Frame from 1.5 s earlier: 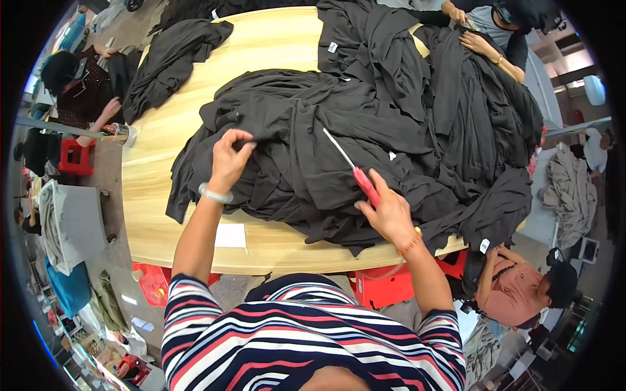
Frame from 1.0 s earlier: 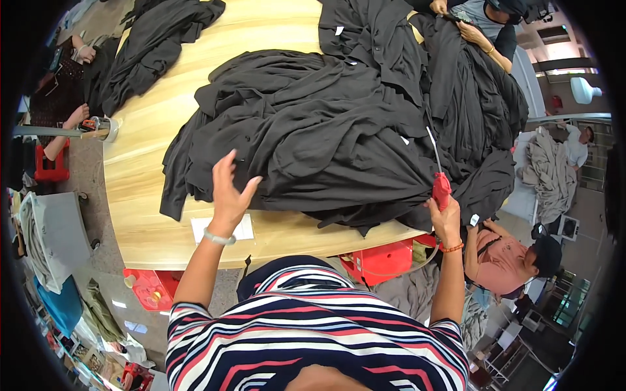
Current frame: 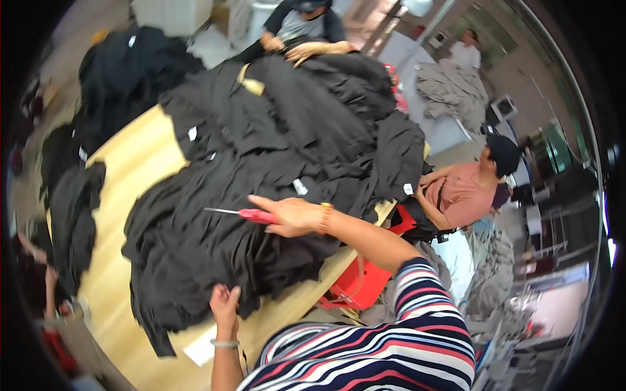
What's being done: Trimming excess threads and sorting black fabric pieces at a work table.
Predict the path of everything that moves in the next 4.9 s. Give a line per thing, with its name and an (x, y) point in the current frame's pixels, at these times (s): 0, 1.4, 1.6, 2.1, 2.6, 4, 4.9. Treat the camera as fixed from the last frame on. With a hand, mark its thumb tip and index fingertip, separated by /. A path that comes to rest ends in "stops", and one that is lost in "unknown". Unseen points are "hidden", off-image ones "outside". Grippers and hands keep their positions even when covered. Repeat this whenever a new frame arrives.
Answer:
red-handled tool with long metal tip: (252, 215) (297, 285) (297, 292) (281, 294) (283, 249) (438, 130) (295, 244)
black garment: (249, 244) (255, 219) (250, 217) (248, 211) (247, 217) (320, 208) (320, 208)
left hand: (237, 290)/(228, 288) (228, 261)/(225, 264) (244, 284)/(240, 261) (219, 275)/(215, 275) (206, 226)/(206, 234) (403, 230)/(404, 217) (136, 250)/(142, 245)
right hand: (272, 231)/(254, 196) (318, 287)/(318, 279) (318, 289)/(316, 282) (304, 294)/(301, 287) (298, 259)/(304, 250) (430, 132)/(426, 132) (306, 254)/(288, 239)

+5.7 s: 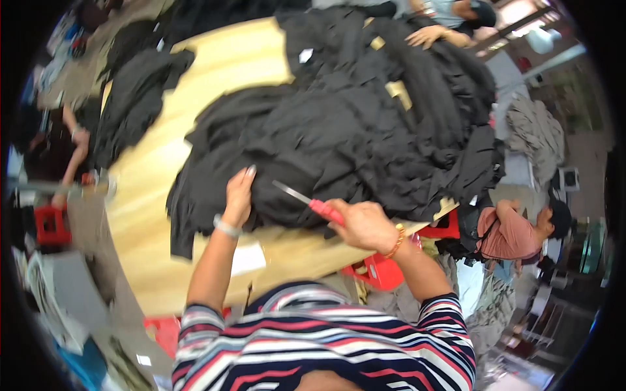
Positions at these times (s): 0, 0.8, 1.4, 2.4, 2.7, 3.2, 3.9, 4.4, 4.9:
red-handled tool with long metal tip: (321, 207) (324, 221) (313, 258) (404, 239) (403, 232) (415, 234) (408, 247) (422, 244) (434, 217)
black garment: (303, 176) (311, 186) (295, 202) (370, 187) (371, 179) (371, 188) (360, 176) (371, 184) (355, 231)
left hand: (254, 170)/(256, 179) (256, 235)/(248, 210) (243, 228)/(246, 227) (350, 195)/(348, 193) (340, 170)/(342, 169) (367, 223)/(355, 198) (353, 204)/(354, 200) (329, 194)/(342, 170) (297, 265)/(296, 252)
right hand: (332, 223)/(333, 205) (341, 234)/(342, 226) (331, 271)/(333, 267) (405, 251)/(407, 245) (406, 244)/(410, 236) (414, 242)/(418, 238) (411, 261)/(414, 256) (423, 254)/(423, 246) (426, 226)/(423, 221)

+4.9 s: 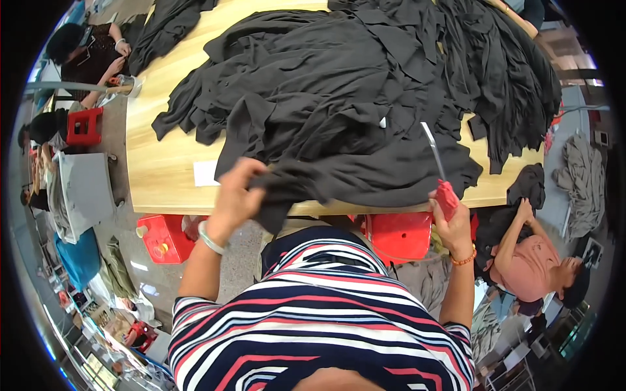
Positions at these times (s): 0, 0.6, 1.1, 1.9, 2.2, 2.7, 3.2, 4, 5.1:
red-handled tool with long metal tip: (445, 194) (388, 156) (342, 195) (288, 143) (280, 135) (306, 120) (272, 106) (349, 195) (358, 97)
black garment: (337, 166) (306, 173) (261, 182) (261, 182) (261, 182) (261, 182) (261, 182) hidden hidden
black garment: (313, 73) (313, 73) (313, 73) (288, 86) (281, 88) (281, 79) (266, 81) (246, 186) (239, 118)
left hand: (264, 185)/(266, 169) (226, 174)/(224, 162) (204, 171)/(202, 156) (250, 104)/(252, 104) (247, 113)/(252, 118) (268, 76)/(265, 77) (254, 92)/(260, 91) (193, 198)/(198, 188) (216, 112)/(215, 102)
right hand: (432, 200)/(431, 194) (385, 166)/(388, 159) (358, 201)/(361, 199) (303, 159)/(306, 147) (291, 150)/(299, 143) (308, 137)/(312, 125) (283, 122)/(291, 114) (351, 210)/(354, 198) (366, 115)/(362, 96)

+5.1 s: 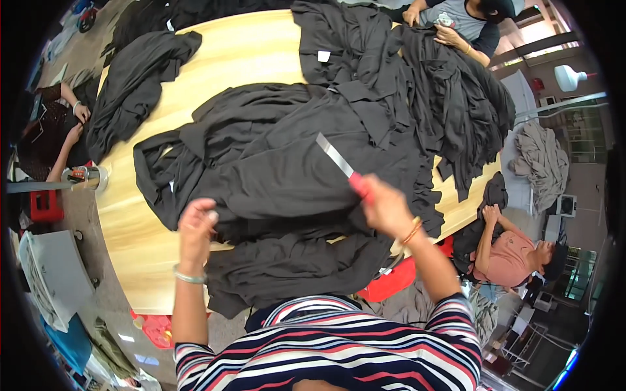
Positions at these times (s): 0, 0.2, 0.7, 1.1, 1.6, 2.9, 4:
red-handled tool with long metal tip: (358, 183) (398, 64) (352, 171) (302, 148) (361, 194) (339, 232) (392, 211)
black garment: (293, 181) (294, 128) (299, 136) (298, 123) (302, 133) (283, 141) (326, 285)
left hand: (216, 215)/(210, 201) (189, 130)/(184, 119) (280, 128)/(279, 132) (278, 135)/(279, 138) (294, 165)/(283, 164) (221, 111)/(199, 106) (166, 327)/(160, 315)
right hand: (367, 199)/(362, 182) (397, 84)/(400, 69) (359, 187)/(362, 171) (318, 167)/(325, 154) (368, 211)/(371, 196) (346, 245)/(346, 232) (382, 281)/(380, 264)

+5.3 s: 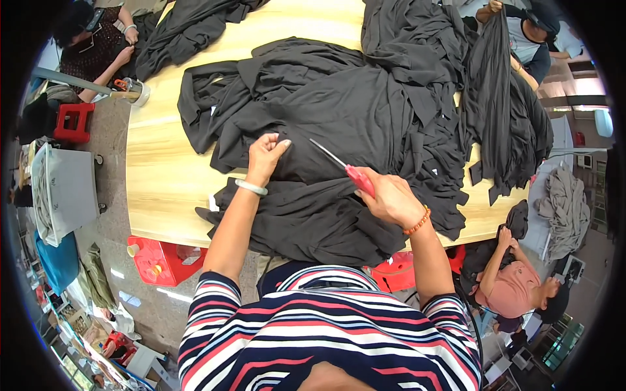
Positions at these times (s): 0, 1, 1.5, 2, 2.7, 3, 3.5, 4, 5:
red-handled tool with long metal tip: (356, 176) (353, 165) (315, 164) (388, 105) (391, 237) (416, 212) (347, 171) (349, 183) (346, 180)
black garment: (328, 127) (327, 125) (312, 130) (303, 165) (310, 226) (314, 219) stops
left hand: (285, 142)/(281, 135) (278, 122)/(278, 134) (268, 140)/(269, 134) (292, 216)/(297, 190) (228, 257)/(230, 253) (250, 194)/(247, 189) (290, 131)/(286, 136) (290, 130)/(290, 136) (290, 126)/(289, 122)
right hand: (362, 193)/(360, 172) (357, 182)/(355, 161) (330, 180)/(327, 165) (385, 125)/(377, 99) (389, 252)/(392, 240) (412, 221)/(417, 206) (355, 187)/(354, 172) (359, 198)/(355, 183) (358, 194)/(357, 181)

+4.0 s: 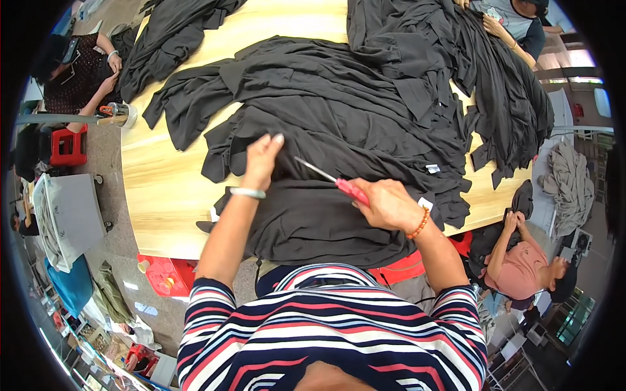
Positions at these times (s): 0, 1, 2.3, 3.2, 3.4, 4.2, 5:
red-handled tool with long metal tip: (347, 188) (343, 185) (353, 167) (343, 213) (354, 198) (470, 113) (402, 118)
black garment: (328, 142) (325, 137) (331, 236) (316, 229) stops
black garment: hidden hidden (337, 115) (337, 115) (337, 115) (322, 104) (333, 92)
left hand: (282, 138)/(283, 144) (282, 131)/(280, 127) (278, 280)/(276, 276) (237, 240)/(227, 224) (247, 193)/(237, 167) (215, 129)/(211, 127) (267, 111)/(261, 112)
right hand: (358, 203)/(353, 187) (357, 199)/(354, 185) (357, 185)/(350, 167) (359, 219)/(352, 207) (366, 205)/(359, 191) (448, 125)/(449, 113) (401, 133)/(402, 120)

